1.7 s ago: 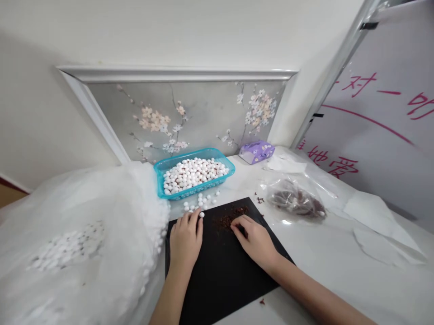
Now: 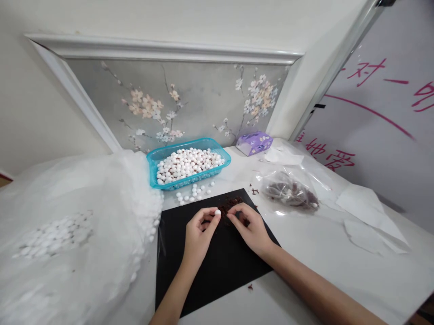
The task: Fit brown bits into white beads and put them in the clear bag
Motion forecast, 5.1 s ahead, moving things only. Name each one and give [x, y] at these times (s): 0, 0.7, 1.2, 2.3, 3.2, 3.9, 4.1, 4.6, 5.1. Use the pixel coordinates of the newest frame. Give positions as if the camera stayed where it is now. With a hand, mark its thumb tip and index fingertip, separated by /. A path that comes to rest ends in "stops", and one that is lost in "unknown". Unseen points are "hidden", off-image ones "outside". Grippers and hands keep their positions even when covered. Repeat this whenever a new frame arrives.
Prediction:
white bead: [218, 213] [234, 222] [232, 221] [230, 220] [229, 219] hidden hidden hidden hidden
left hand: [220, 214]/[218, 212] [235, 221]/[238, 222] [231, 219]/[233, 224] [230, 219]/[230, 224] [227, 217]/[229, 218] [215, 213]/[226, 216] [214, 212]/[225, 216] [216, 213]/[224, 215] [217, 216]/[225, 216]
right hand: [231, 215]/[230, 216] [240, 217]/[237, 217] [239, 220]/[234, 219] [232, 227]/[232, 221] [230, 225]/[231, 210] [205, 163]/[207, 158] [204, 164]/[205, 157] [195, 168]/[193, 169] [178, 160]/[183, 165]

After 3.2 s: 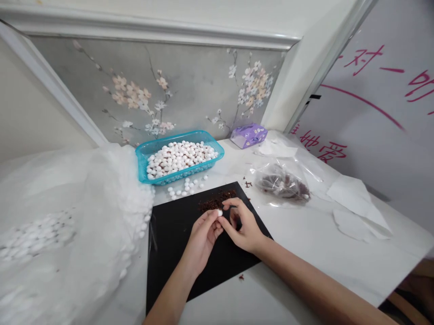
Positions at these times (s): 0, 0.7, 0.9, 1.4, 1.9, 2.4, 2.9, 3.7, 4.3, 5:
white bead: hidden hidden hidden hidden hidden hidden [186, 191] [204, 207] [190, 216] [214, 211]
left hand: [217, 212]/[220, 213] [206, 208]/[218, 210] [205, 207]/[216, 210] [207, 208]/[216, 210] [208, 210]/[216, 210] [208, 210]/[216, 211] [207, 210]/[216, 210] [204, 207]/[213, 209] [192, 211]/[189, 228] [214, 214]/[219, 212]
right hand: [222, 219]/[222, 204] [196, 157]/[198, 152] [195, 158]/[196, 151] [186, 163]/[184, 163] [167, 155]/[173, 160] [159, 149]/[163, 157] [190, 195]/[186, 190] [208, 207]/[205, 207] [217, 207]/[212, 206] [219, 197]/[217, 198]

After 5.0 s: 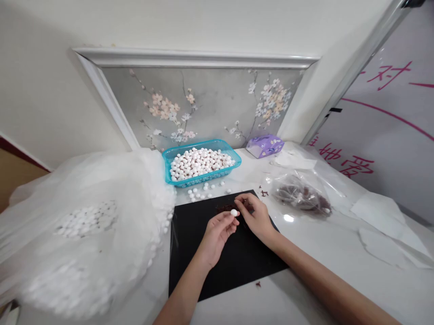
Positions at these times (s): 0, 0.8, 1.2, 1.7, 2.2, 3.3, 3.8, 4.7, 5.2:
white bead: [234, 212] [231, 209] [231, 209] [229, 210] [229, 210] [225, 213] [228, 220] [235, 234] [235, 234]
white bead: hidden hidden hidden hidden hidden [232, 191] [236, 209] [225, 209] [233, 214]
left hand: [234, 215]/[238, 214] [232, 210]/[234, 207] [231, 209]/[232, 207] [228, 209]/[231, 209] [228, 211]/[230, 210] [227, 214]/[226, 215] [228, 218]/[229, 214] [228, 210]/[226, 207] [233, 214]/[235, 212]
right hand: [238, 201]/[236, 201] [241, 200]/[238, 197] [238, 209]/[235, 203] [235, 217]/[234, 201] [234, 215]/[233, 202] [231, 192]/[230, 191] [240, 212]/[235, 209] [239, 222]/[237, 225] [247, 212]/[243, 211]

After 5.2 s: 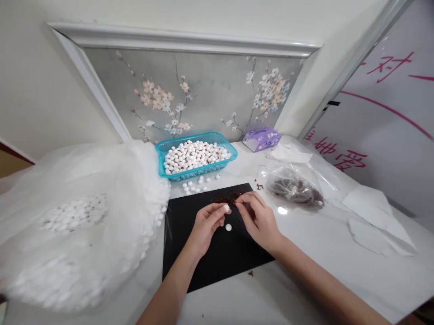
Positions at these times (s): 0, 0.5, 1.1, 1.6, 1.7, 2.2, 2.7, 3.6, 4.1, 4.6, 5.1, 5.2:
white bead: [227, 208] [227, 208] [226, 207] [226, 206] [225, 206] [217, 213] [217, 220] stops
left hand: [227, 208]/[229, 206] [228, 209]/[228, 208] [226, 209]/[227, 207] [226, 208]/[225, 206] [226, 208]/[226, 206] [216, 214]/[218, 214] [200, 202]/[195, 191] [223, 206]/[223, 204] stops
right hand: [241, 205]/[237, 205] [237, 210]/[230, 208] [232, 213]/[228, 207] [231, 212]/[224, 208] [231, 212]/[225, 209] [228, 214]/[230, 214] [231, 209]/[229, 212] [232, 204]/[232, 207] [233, 203]/[233, 207] [230, 206]/[228, 206] stops

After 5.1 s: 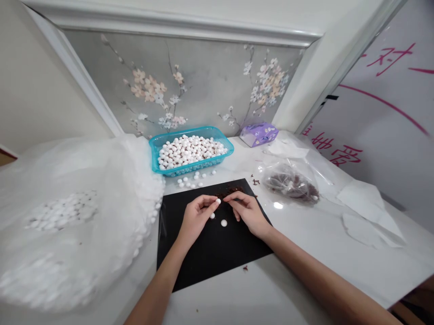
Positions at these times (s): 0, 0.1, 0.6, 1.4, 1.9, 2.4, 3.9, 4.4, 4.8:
white bead: [218, 201] [218, 201] [220, 203] [220, 204] [218, 201] [220, 204] [205, 218] stops
white bead: hidden hidden hidden hidden hidden hidden [198, 182] [200, 192] [199, 192]
left hand: [219, 203]/[219, 201] [219, 203]/[219, 201] [221, 206]/[221, 203] [221, 206]/[221, 204] [218, 203]/[217, 201] [221, 205]/[220, 205] [200, 199]/[204, 195] [201, 195]/[200, 192] [201, 195]/[198, 192]
right hand: [228, 199]/[226, 201] [228, 200]/[224, 202] [226, 202]/[230, 201] [225, 203]/[230, 204] [225, 205]/[224, 203] [223, 209]/[222, 205] [198, 186]/[197, 182] [212, 199]/[207, 192] [212, 208]/[209, 210]

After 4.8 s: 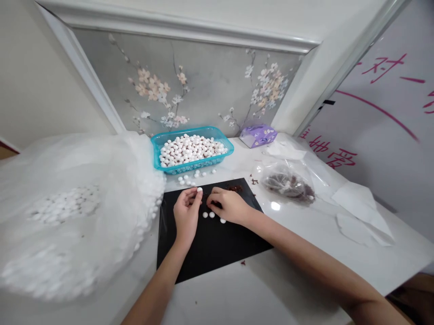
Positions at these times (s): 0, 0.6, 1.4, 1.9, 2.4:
white bead: [199, 190] [204, 190] [205, 191] [205, 192] [212, 203]
left hand: [201, 192]/[198, 190] [205, 193]/[204, 189] [206, 194]/[205, 190] [205, 194]/[205, 192] [212, 204]/[212, 205]
right hand: [212, 205]/[209, 207] [212, 187]/[208, 189] [209, 195]/[206, 189] [208, 196]/[204, 194] [204, 184]/[199, 178]

